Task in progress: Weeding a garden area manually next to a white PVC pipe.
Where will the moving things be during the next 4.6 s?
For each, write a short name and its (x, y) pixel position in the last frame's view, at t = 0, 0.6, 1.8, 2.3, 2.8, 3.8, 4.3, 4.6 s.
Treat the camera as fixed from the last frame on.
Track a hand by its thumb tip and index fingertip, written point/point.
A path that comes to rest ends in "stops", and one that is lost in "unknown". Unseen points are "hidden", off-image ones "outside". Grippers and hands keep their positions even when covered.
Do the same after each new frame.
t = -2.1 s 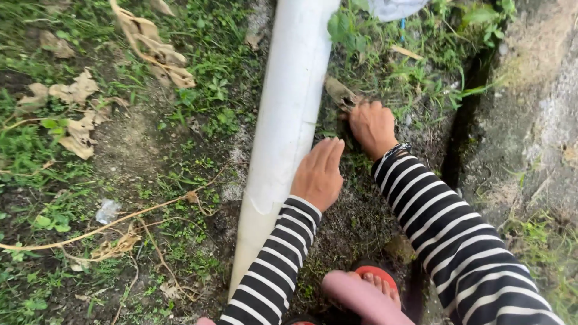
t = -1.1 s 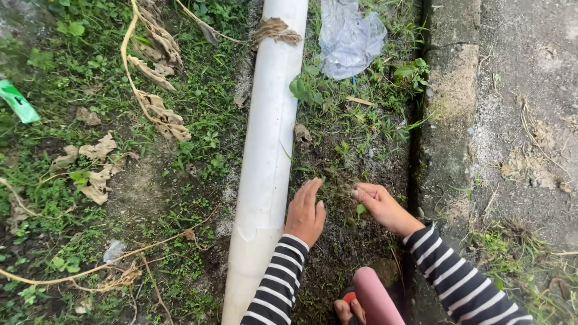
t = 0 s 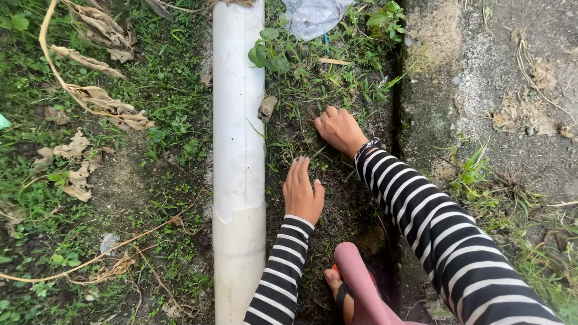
long-bladed grass sprig: hidden (495, 124) (557, 140) stops
weed clump with muddy roots: hidden hidden (330, 170) (341, 179) (294, 159) (279, 181) (288, 164) (277, 143)
left hand: (316, 181)/(305, 159) (336, 183)/(329, 158) (318, 194)/(303, 173) (301, 195)/(289, 177) (290, 196)/(277, 180) (295, 203)/(279, 189) (296, 203)/(283, 189) (297, 199)/(283, 186)
right hand: (323, 124)/(325, 120) (420, 158)/(494, 138) (336, 169)/(326, 146) (342, 167)/(334, 165) (306, 166)/(296, 163) (277, 176)/(274, 174) (290, 154)/(287, 144) (277, 149)/(272, 138)

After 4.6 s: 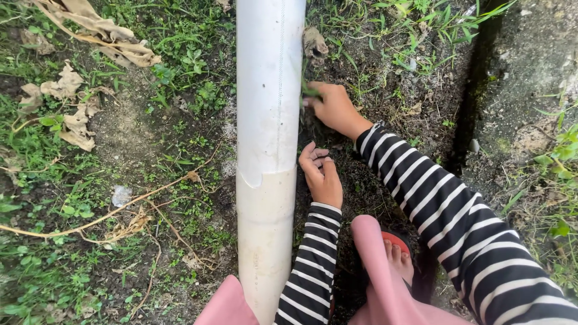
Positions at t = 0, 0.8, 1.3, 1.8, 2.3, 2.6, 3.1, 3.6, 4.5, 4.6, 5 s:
weed clump with muddy roots: (310, 92) (522, 152) hidden hidden hidden hidden hidden hidden hidden hidden hidden
grass clump with a dry leaf: hidden (414, 7) (414, 7) (400, 27) (523, 124) (540, 142) hidden hidden hidden hidden hidden
left hand: (328, 160)/(313, 145) (374, 157)/(370, 133) (405, 132)/(393, 99) (415, 116)/(402, 83) (413, 126)/(404, 97) (410, 128)/(401, 99) (407, 131)/(401, 103) (412, 131)/(406, 103) (398, 137)/(391, 110) (396, 137)/(389, 111) (391, 135)/(385, 110)
right hand: (310, 99)/(304, 85) (532, 153)/(554, 121) (421, 76)/(412, 30) (419, 51)/(419, 48) (537, 132)/(544, 126) outside (495, 128)/(482, 111) (463, 110)/(496, 67) (436, 68)/(441, 43) (439, 72)/(441, 67) (435, 89)/(434, 76)

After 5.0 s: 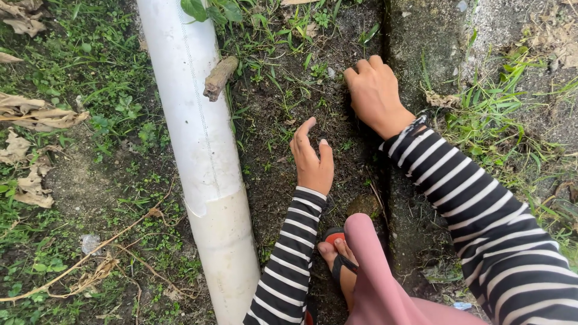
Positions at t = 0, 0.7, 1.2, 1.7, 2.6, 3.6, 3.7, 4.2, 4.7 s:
small green weed sprig: (354, 69) (306, 95) (441, 99) hidden hidden hidden hidden hidden hidden
bunch of weeds with roots: hidden hidden hidden hidden hidden (180, 307) (176, 311) (180, 321) (180, 312)
left hand: (323, 142)/(311, 120) (298, 146)/(284, 128) (357, 151)/(351, 121) (359, 166)/(351, 131) (187, 273)/(164, 265) (191, 300)/(198, 287) (188, 307)/(193, 294) (179, 323)/(187, 315) (178, 317)/(186, 302)
right hand: (357, 91)/(353, 79) (318, 89)/(310, 91) (462, 102)/(453, 102) (366, 157)/(376, 145) (186, 252)/(175, 249) (172, 320)/(159, 320) outside/(152, 324) (168, 269)/(173, 256) (161, 256)/(168, 252)

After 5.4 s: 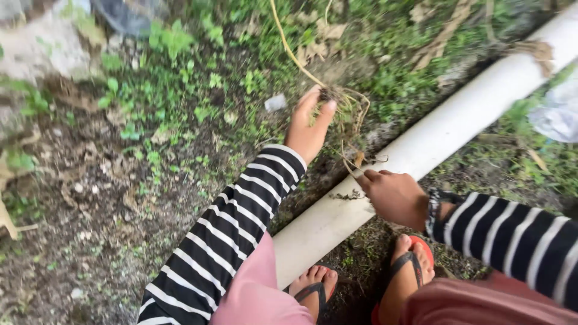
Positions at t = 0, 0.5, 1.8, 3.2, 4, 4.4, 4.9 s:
long dry branching vine: (321, 86) (460, 85) outside outside stops
bunch of weeds with roots: (332, 99) (482, 107) outside hidden hidden hidden hidden
small dirt-covered weed bits: hidden hidden hidden hidden (474, 225) (451, 194) (476, 202)
left hand: (333, 104)/(322, 89) (496, 108)/(467, 85) outside (540, 322)/(545, 311) (420, 204)/(415, 199) (431, 199)/(427, 194) (509, 253)/(515, 241)
right hand: (375, 197)/(363, 179) (499, 232)/(494, 216) outside outside (481, 220)/(481, 218) (455, 195)/(452, 192) (559, 280)/outside

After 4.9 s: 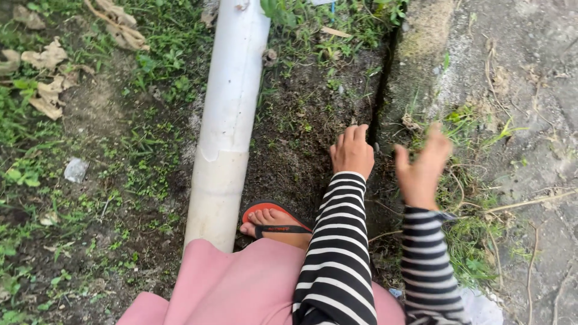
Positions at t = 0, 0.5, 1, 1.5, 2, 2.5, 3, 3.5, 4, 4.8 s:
small dirt-covered weed bits: (322, 112) (345, 103) (294, 126) hidden hidden hidden hidden hidden hidden hidden
left hand: (364, 142)/(363, 126) (320, 131)/(314, 123) (301, 131)/(298, 125) (430, 157)/(437, 147) (338, 109)/(334, 94) (89, 184)/(75, 156) (149, 212)/(126, 199) (130, 240)/(113, 233) (147, 270)/(157, 258) (175, 262)/(175, 259)
right hand: (398, 144)/(435, 121) (352, 102)/(345, 97) (298, 122)/(294, 119) (459, 177)/(509, 154) (343, 129)/(346, 104) (124, 149)/(117, 141) (155, 148)/(146, 123) (160, 151)/(156, 155) (158, 273)/(148, 267) (163, 283)/(148, 279)

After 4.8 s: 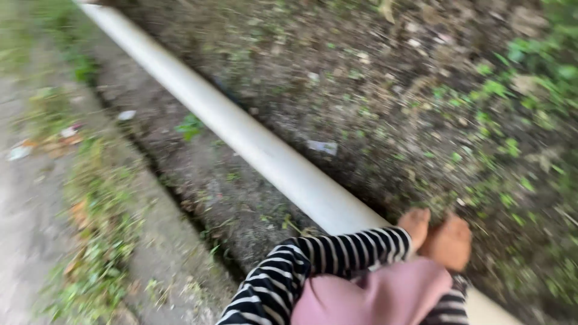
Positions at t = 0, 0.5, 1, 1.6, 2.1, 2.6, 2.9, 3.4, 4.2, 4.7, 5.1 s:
handful of small weeds and soil: hidden (456, 202) (447, 218) (460, 211) (437, 216) (470, 239) (476, 271) (462, 196) (448, 125) (467, 130) (441, 133)
left hand: (431, 217)/(432, 215) (458, 224)/(447, 219) (438, 205)/(438, 214) (451, 202)/(454, 218) (439, 199)/(441, 211) (483, 231)/(462, 239) (491, 267)/(480, 273) (525, 319)/(500, 318) (451, 129)/(436, 149) (459, 125)/(473, 135) (433, 130)/(448, 137)
right hand: (437, 223)/(449, 213) (465, 225)/(484, 214) (475, 209)/(488, 209) (464, 206)/(481, 208) (441, 226)/(461, 201) outside/(547, 282) outside/(550, 307) outside (479, 178)/(467, 159) (487, 96)/(495, 62) (512, 86)/(504, 83)

